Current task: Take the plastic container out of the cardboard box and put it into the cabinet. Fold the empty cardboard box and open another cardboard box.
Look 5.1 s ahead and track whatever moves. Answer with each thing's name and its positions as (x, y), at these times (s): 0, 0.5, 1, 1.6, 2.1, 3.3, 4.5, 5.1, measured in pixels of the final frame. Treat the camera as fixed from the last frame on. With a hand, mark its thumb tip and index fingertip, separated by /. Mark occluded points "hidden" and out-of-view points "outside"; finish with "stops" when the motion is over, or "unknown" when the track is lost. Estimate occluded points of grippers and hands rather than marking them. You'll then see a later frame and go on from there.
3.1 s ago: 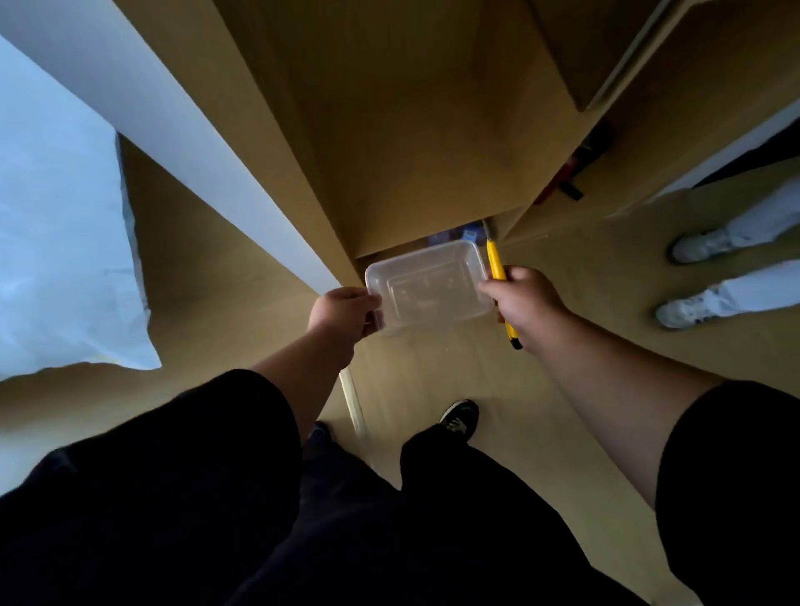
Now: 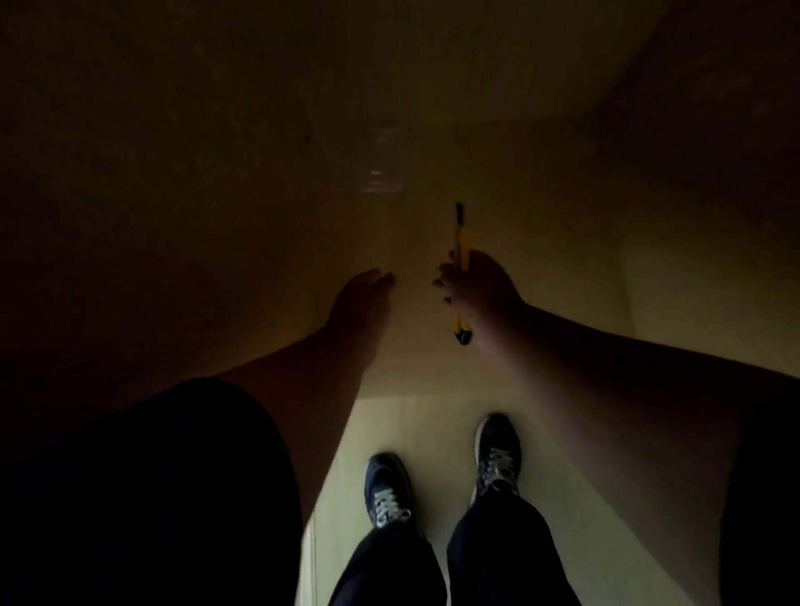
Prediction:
yellow utility knife: (462, 272) (545, 417) outside hidden hidden hidden outside outside
right hand: (441, 264)/(441, 257) (526, 413)/(515, 387) outside unknown

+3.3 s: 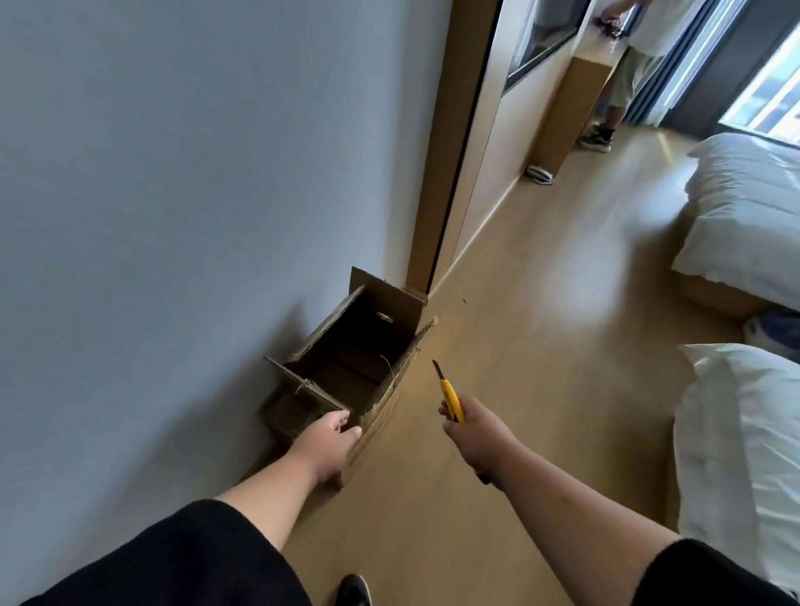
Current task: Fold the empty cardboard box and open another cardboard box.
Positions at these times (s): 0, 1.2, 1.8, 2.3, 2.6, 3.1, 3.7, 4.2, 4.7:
yellow utility knife: (458, 415) (410, 278) (388, 273) (382, 276) (382, 278) (365, 315) (377, 322) (352, 337) (390, 285)
small empty cardboard box: (354, 360) (354, 360) (366, 366) (362, 373) (359, 368) (355, 376) (359, 381) (362, 379) (367, 345)
left hand: (359, 430)/(347, 411) (347, 351)/(333, 349) (327, 338)/(324, 331) (316, 336)/(314, 333) (292, 317)/(291, 322) (288, 315)/(282, 320) (309, 378)/(278, 390) (321, 390)/(328, 395) (328, 357)/(333, 364)
right hand: (448, 421)/(440, 407) (413, 285)/(408, 284) (395, 279)/(388, 276) (382, 285)/(385, 279) (384, 288)/(382, 282) (364, 320)/(358, 318) (376, 328)/(375, 326) (362, 338)/(358, 328) (395, 288)/(398, 287)

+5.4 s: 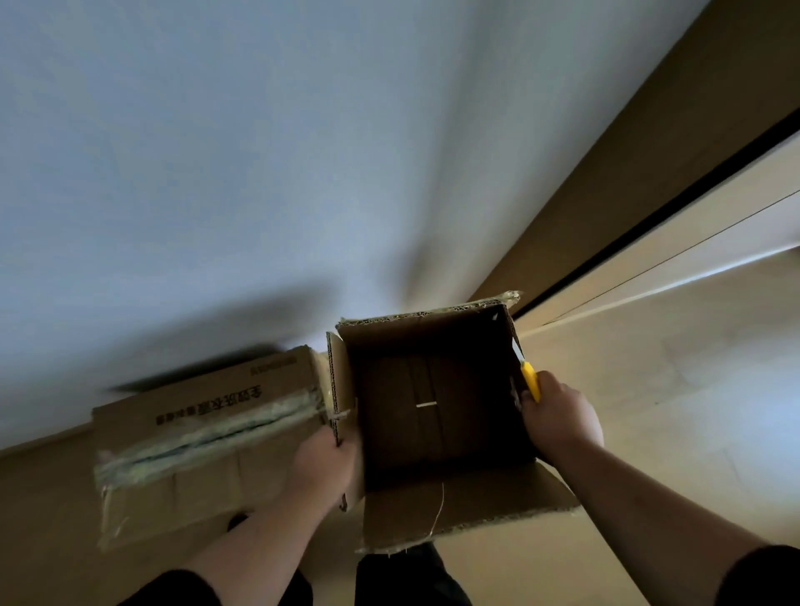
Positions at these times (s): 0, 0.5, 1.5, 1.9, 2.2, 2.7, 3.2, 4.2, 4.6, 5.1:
yellow utility knife: (531, 381) (505, 383) (477, 393) (434, 393) (334, 422) (209, 466) (128, 491) (104, 498) (91, 507) (95, 506)
small empty cardboard box: (438, 419) (435, 407) (425, 412) (423, 410) (423, 410) (423, 410) (423, 410) hidden hidden hidden
left hand: (346, 440)/(349, 454) (373, 427)/(376, 432) (374, 431)/(361, 419) (319, 444)/(323, 426) (236, 480)/(238, 456) (90, 552)/(96, 525) (69, 511)/(74, 491) (100, 459)/(110, 447) stops
right hand: (530, 390)/(536, 394) (501, 389)/(505, 388) (474, 394)/(477, 397) (430, 398)/(430, 389) (330, 426)/(326, 420) (200, 473)/(208, 461) (120, 498)/(120, 469) (98, 506)/(95, 468) (81, 514)/(85, 471) (88, 510)/(89, 469)

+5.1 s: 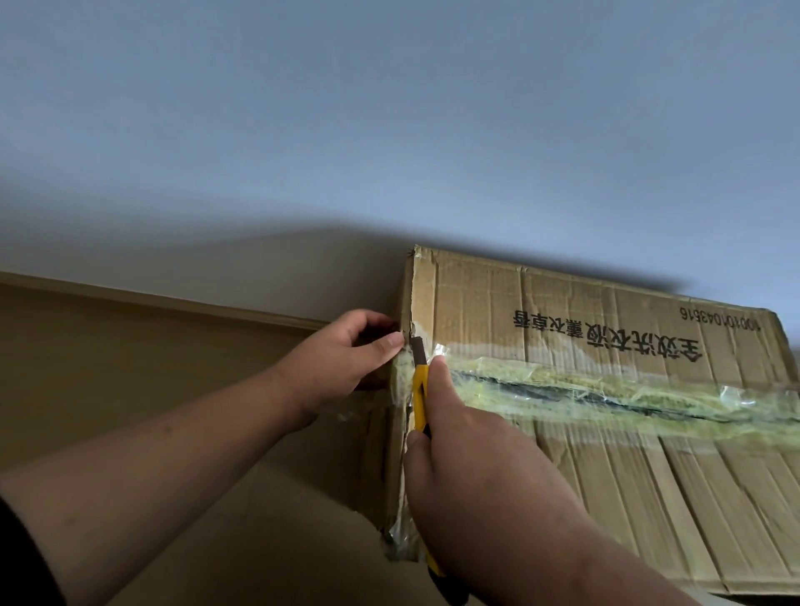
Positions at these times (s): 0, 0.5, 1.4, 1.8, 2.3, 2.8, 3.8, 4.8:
yellow utility knife: (421, 422) (416, 428) (419, 477) (453, 484) (510, 375) (487, 377) (494, 377) (533, 372)
left hand: (398, 336)/(401, 326) (398, 338)/(399, 328) (408, 334)/(403, 316) (397, 334)/(405, 320) (430, 382)/(432, 301) (435, 404)/(454, 347) (432, 405)/(449, 366) (444, 410)/(452, 357)
right hand: (410, 424)/(429, 333) (409, 431)/(429, 344) (401, 517)/(418, 404) (430, 526)/(428, 391) (533, 379)/(493, 334) (515, 374)/(478, 323) (532, 378)/(481, 329) (587, 364)/(512, 327)

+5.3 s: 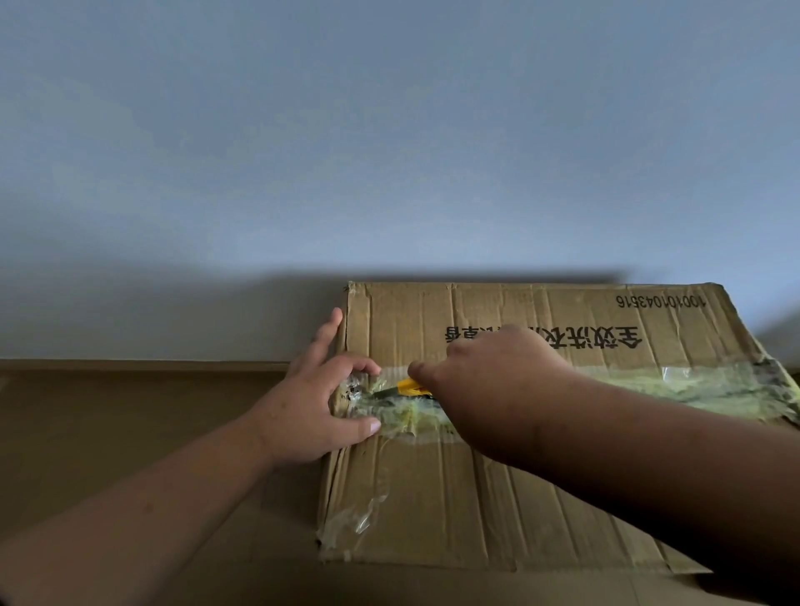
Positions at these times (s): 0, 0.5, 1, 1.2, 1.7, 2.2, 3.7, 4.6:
yellow utility knife: (415, 387) (424, 387) (490, 397) (502, 394) (619, 393) (757, 389) outside outside
large taped cardboard box with printing: (550, 406) (547, 404) (550, 405) (553, 407) (550, 409) (552, 404) (579, 400) (555, 405)
left hand: (379, 427)/(384, 377) (377, 427)/(385, 375) (379, 425)/(384, 373) (417, 415)/(426, 345) (522, 412)/(492, 318) (598, 414)/(569, 326) (638, 419)/(612, 336) (617, 423)/(603, 378)
right hand: (451, 371)/(406, 352) (462, 370)/(416, 349) (531, 382)/(474, 361) (540, 378)/(489, 361) (652, 383)/(610, 367) outside/(743, 357) outside outside

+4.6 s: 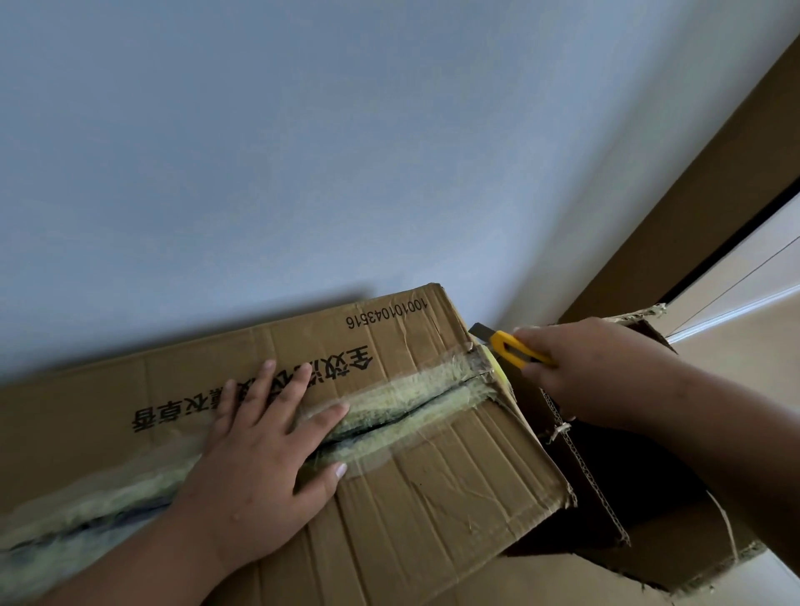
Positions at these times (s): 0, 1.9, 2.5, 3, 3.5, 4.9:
yellow utility knife: (521, 352) (601, 430) (398, 408) (367, 427) (238, 429) (208, 486)
large taped cardboard box with printing: (269, 469) (296, 461) (343, 452) (357, 445) (378, 431) (378, 431)
left hand: (339, 464)/(339, 410) (364, 464)/(366, 412) (253, 480)/(245, 424) (196, 495)/(193, 452) (191, 434)/(256, 437) (218, 489)/(236, 487)
right hand: (518, 352)/(511, 340) (593, 432)/(594, 422) (416, 445)/(420, 404) (377, 458)/(391, 414) (177, 384)/(222, 461) (229, 404)/(201, 438)

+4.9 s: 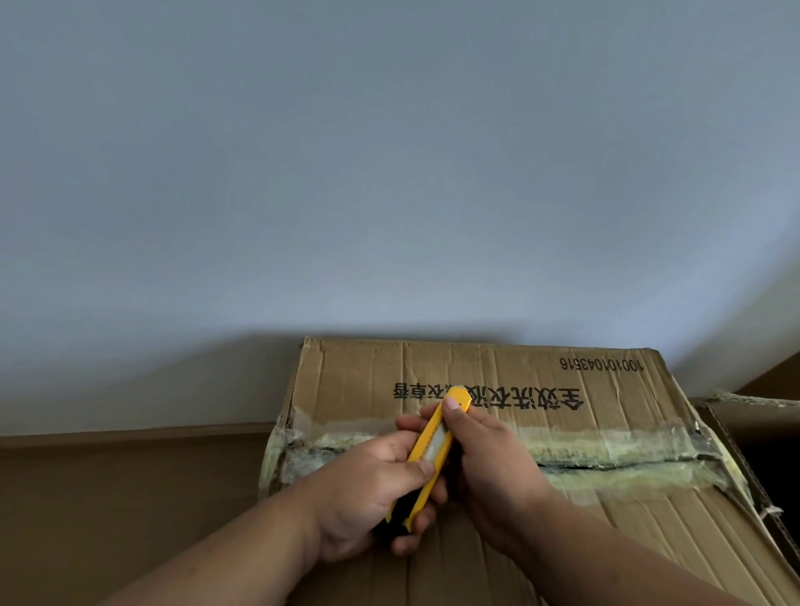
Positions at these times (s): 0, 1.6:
yellow utility knife: (426, 459) (120, 528)
right hand: (445, 398)/(419, 420) (106, 547)/(106, 551)

